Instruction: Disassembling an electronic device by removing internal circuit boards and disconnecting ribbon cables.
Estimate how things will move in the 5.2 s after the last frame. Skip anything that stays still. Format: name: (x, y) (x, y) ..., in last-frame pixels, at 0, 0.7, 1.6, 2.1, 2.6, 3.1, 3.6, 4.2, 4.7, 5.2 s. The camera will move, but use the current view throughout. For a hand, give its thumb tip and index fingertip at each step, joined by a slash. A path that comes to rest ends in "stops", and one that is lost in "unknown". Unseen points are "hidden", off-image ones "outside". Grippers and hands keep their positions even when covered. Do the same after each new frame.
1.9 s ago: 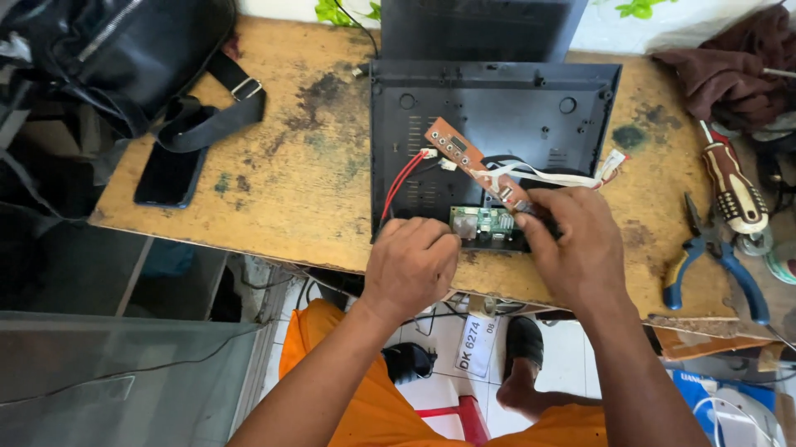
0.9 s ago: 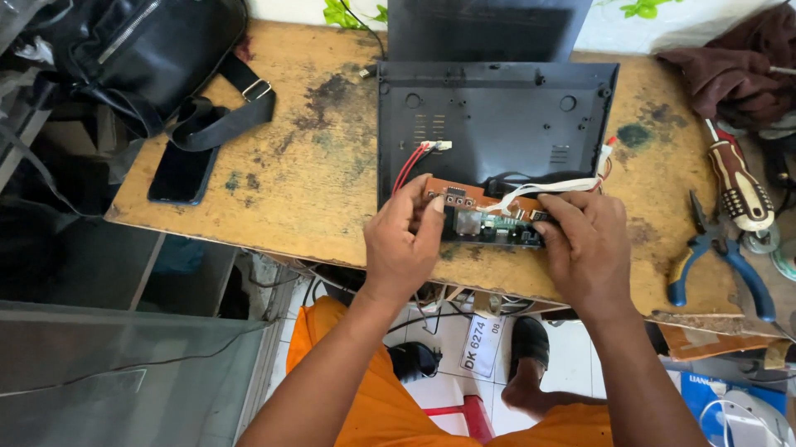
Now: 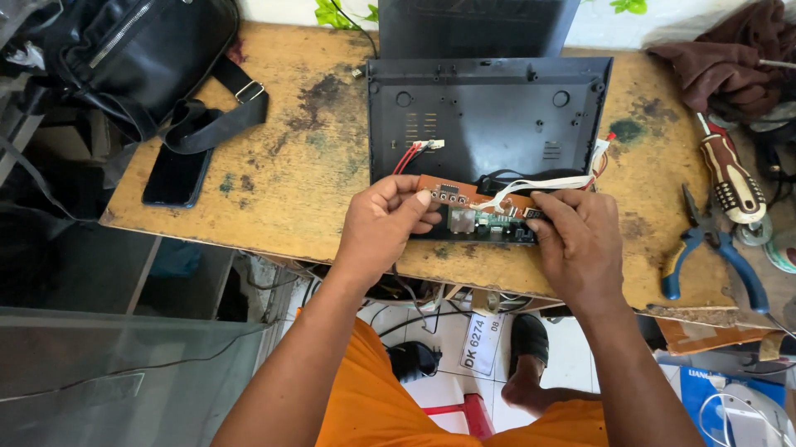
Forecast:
orange circuit board with white ribbon cable: (480, 199) (479, 200) (479, 196) (485, 190) (483, 179) (476, 166) (467, 169) (466, 172) (461, 161) (477, 166)
thin red and black wire with red connector: (602, 165) (602, 165) (602, 165) (602, 165) (602, 165) (602, 165) (602, 165) (581, 157) (587, 96) (588, 109)
left hand: (422, 197)/(427, 186) (422, 196)/(425, 176) (431, 188)/(425, 162) (433, 179)/(426, 159) (427, 169)/(420, 153) (417, 161)/(411, 148) (411, 162)/(404, 147) (411, 164)/(405, 148) (408, 163)/(400, 147) (421, 170)/(414, 149)
right hand: (531, 219)/(532, 196) (529, 220)/(531, 195) (533, 215)/(530, 195) (561, 199)/(551, 184) (570, 202)/(563, 188) (581, 202)/(576, 185) (624, 183)/(620, 165) (613, 158)/(607, 147) (601, 148)/(594, 151) (575, 182)/(570, 173)

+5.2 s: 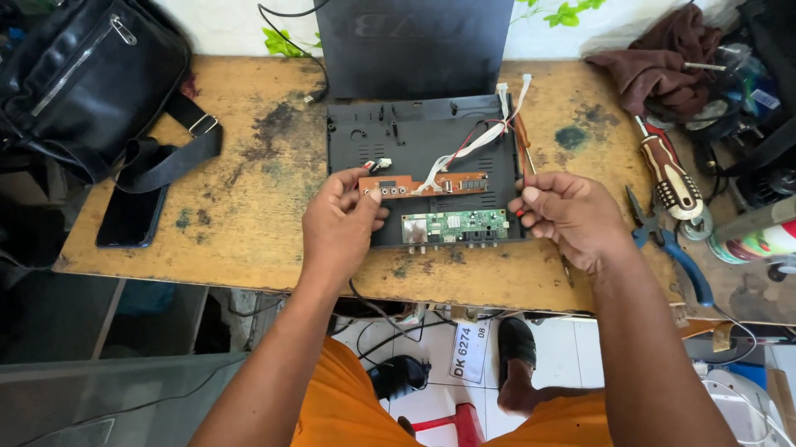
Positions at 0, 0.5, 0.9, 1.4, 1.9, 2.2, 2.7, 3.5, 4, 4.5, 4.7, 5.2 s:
thin red and black wire with red connector: (510, 132) (512, 139) (509, 142) (513, 133) (503, 134) (506, 131) (517, 142) (500, 167) (500, 169) (502, 172) stops
left hand: (372, 195)/(364, 174) (379, 198)/(372, 177) (382, 204)/(367, 166) (346, 194)/(321, 167) (349, 179)/(334, 185) (343, 182)/(339, 194) (337, 180)/(336, 192) (338, 180)/(337, 191) (338, 178)/(334, 199) stops
right hand: (526, 193)/(522, 185) (522, 208)/(523, 188) (519, 204)/(525, 177) (515, 216)/(519, 188) (515, 216)/(518, 198) (517, 218)/(514, 204) (519, 226)/(519, 216) (526, 229)/(524, 226) (521, 237)/(531, 243) (518, 235)/(530, 239) (515, 233)/(527, 237) (518, 236)/(520, 238)

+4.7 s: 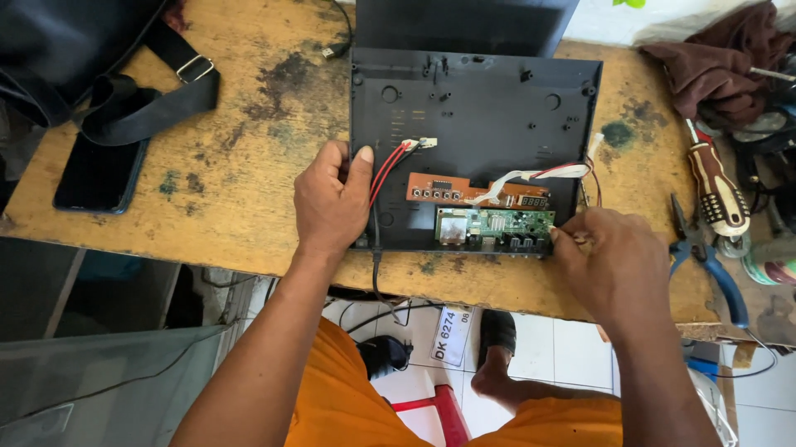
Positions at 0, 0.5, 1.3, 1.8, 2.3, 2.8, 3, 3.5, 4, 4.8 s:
right hand: (557, 233)/(566, 238) (559, 236)/(557, 238) (562, 235)/(559, 228) (569, 230)/(564, 237) (561, 227)/(558, 226) (573, 244)/(563, 220) (568, 237)/(559, 229) (566, 228)/(557, 225) (575, 233)/(559, 227) (590, 210)/(599, 177)

